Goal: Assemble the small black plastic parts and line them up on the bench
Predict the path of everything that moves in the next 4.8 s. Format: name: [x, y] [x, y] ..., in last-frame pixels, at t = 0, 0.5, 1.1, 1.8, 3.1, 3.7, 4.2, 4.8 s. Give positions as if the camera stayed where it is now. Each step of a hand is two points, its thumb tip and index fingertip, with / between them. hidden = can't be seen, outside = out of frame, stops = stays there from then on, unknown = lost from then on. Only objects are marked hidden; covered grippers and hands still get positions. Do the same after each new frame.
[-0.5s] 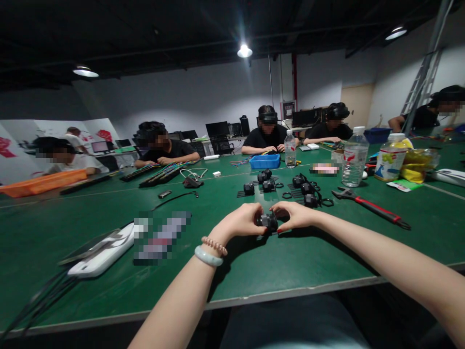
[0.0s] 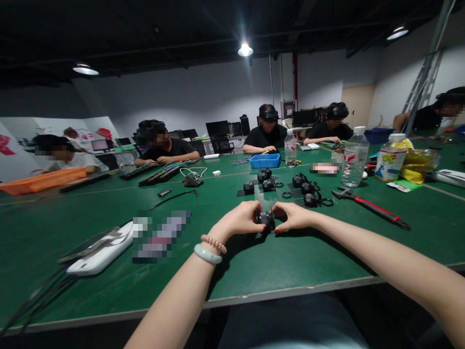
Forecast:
left hand: [263, 227]/[263, 217] [267, 227]/[266, 216] [270, 228]/[268, 215] [279, 236]/[271, 196] [280, 232]/[274, 198] [281, 232]/[275, 198] [277, 229]/[275, 199] [277, 231]/[273, 200]
right hand: [278, 234]/[273, 217] [279, 233]/[272, 217] [278, 227]/[274, 218] [278, 225]/[275, 218] [279, 225]/[273, 218] [279, 226]/[275, 218] [278, 226]/[277, 217] [286, 205]/[284, 195]

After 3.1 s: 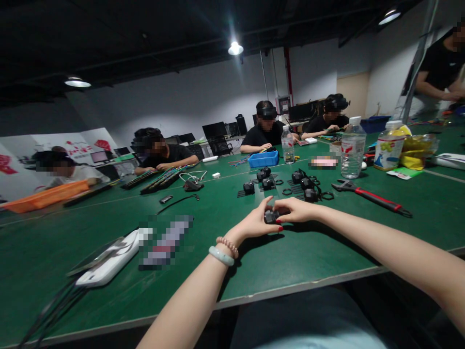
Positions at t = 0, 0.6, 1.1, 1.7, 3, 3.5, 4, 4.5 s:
right hand: [280, 223]/[274, 216] [280, 224]/[275, 216] [280, 224]/[278, 214] [286, 202]/[284, 192] [293, 215]/[285, 218] [289, 221]/[281, 220] [290, 223]/[281, 214] [284, 223]/[276, 209]

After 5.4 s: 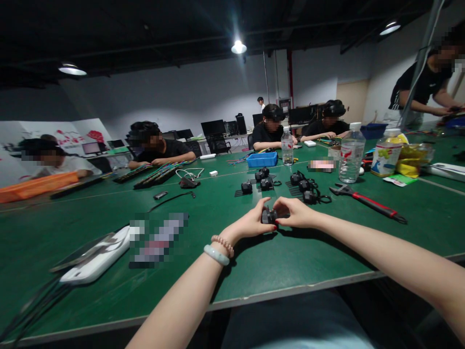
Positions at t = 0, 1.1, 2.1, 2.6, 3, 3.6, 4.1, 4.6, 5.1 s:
right hand: [279, 223]/[275, 212] [277, 219]/[271, 212] [277, 214]/[271, 214] [278, 217]/[273, 206] [279, 227]/[272, 210] [278, 225]/[273, 213] [278, 222]/[273, 214] [280, 208]/[274, 213] [282, 226]/[274, 215]

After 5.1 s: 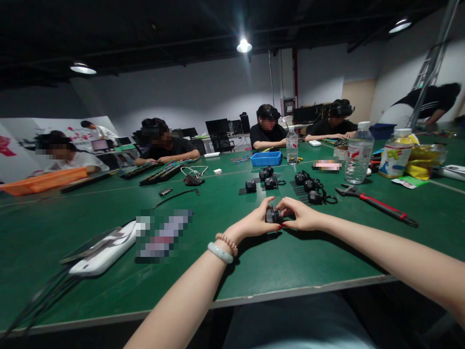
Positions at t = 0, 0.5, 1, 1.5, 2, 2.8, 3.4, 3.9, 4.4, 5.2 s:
right hand: [287, 224]/[278, 213] [283, 223]/[277, 212] [282, 221]/[275, 212] [281, 217]/[276, 215] [281, 216]/[276, 217] [281, 218]/[275, 210] [283, 212]/[275, 210] [284, 210]/[275, 210] stops

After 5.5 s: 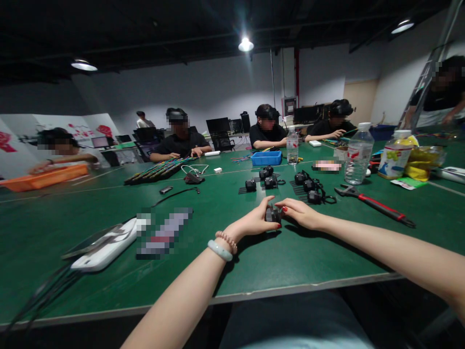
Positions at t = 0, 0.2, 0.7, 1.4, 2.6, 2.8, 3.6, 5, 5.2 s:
right hand: [285, 209]/[276, 207] [286, 209]/[280, 205] [283, 219]/[280, 206] [283, 211]/[282, 205] [282, 215]/[281, 206] [282, 213]/[281, 206] [281, 211]/[281, 206] [283, 225]/[276, 213] [284, 226]/[276, 215]

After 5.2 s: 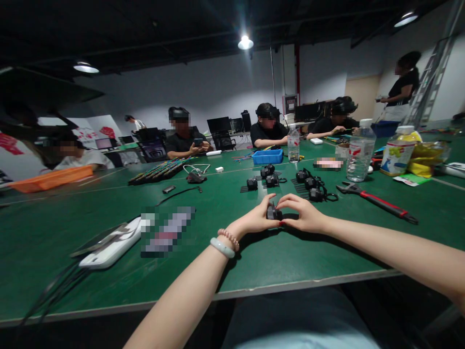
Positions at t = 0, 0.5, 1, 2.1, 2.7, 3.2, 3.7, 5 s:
left hand: [282, 224]/[277, 195] [281, 224]/[276, 195] [280, 224]/[276, 195] [281, 224]/[276, 194] [282, 223]/[277, 195] [278, 214]/[277, 196] stops
right hand: [285, 223]/[277, 212] [286, 219]/[280, 210] [285, 218]/[280, 210] [284, 216]/[278, 208] [284, 214]/[277, 207] [284, 214]/[277, 208] [284, 214]/[277, 208] [284, 221]/[279, 210]

